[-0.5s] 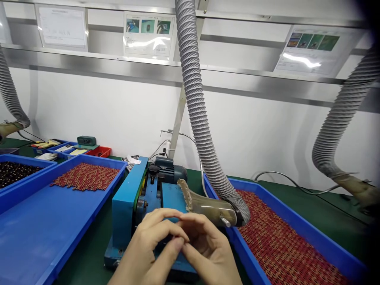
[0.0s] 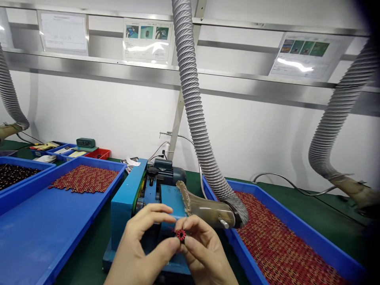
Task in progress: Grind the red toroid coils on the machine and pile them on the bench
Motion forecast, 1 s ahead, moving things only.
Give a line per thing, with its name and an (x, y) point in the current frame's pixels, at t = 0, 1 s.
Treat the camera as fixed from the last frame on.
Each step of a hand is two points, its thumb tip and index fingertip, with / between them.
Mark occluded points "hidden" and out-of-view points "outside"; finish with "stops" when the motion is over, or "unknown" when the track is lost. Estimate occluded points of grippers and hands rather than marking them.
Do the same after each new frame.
left hand: (174, 231)/(177, 224) (184, 246)/(190, 229)
right hand: (182, 237)/(186, 230) (184, 227)/(185, 229)

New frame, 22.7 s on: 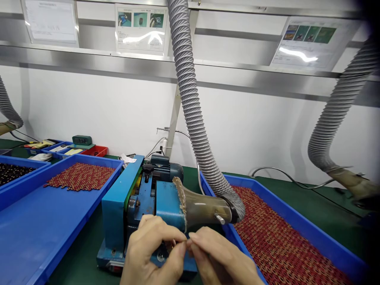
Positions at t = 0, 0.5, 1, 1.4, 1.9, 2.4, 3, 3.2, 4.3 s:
left hand: (176, 235)/(187, 250) (173, 234)/(183, 250) (169, 231)/(179, 247) (170, 234)/(183, 243) (173, 234)/(185, 246) (172, 234)/(181, 251) (173, 235)/(184, 250) (172, 235)/(186, 246) (175, 237)/(185, 254)

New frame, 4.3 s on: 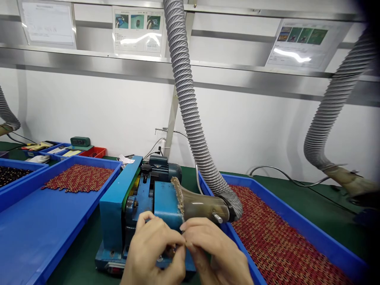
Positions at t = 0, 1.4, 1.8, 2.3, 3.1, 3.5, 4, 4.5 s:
small red and copper toroid coil: (170, 250) hidden (171, 252) (172, 233) (172, 227) (173, 230) (177, 224) (166, 240)
left hand: (172, 236)/(182, 252) (169, 236)/(182, 251) (174, 239)/(182, 256) (172, 220)/(172, 230) (149, 217)/(151, 220) (170, 226)/(173, 230) (168, 232)/(168, 216) (156, 209)/(155, 220)
right hand: (187, 240)/(181, 249) (196, 226)/(193, 257) (205, 229)/(200, 243) (173, 231)/(177, 226) (175, 226)/(173, 220) (174, 227)/(176, 219) (180, 221)/(175, 214) (171, 232)/(168, 230)

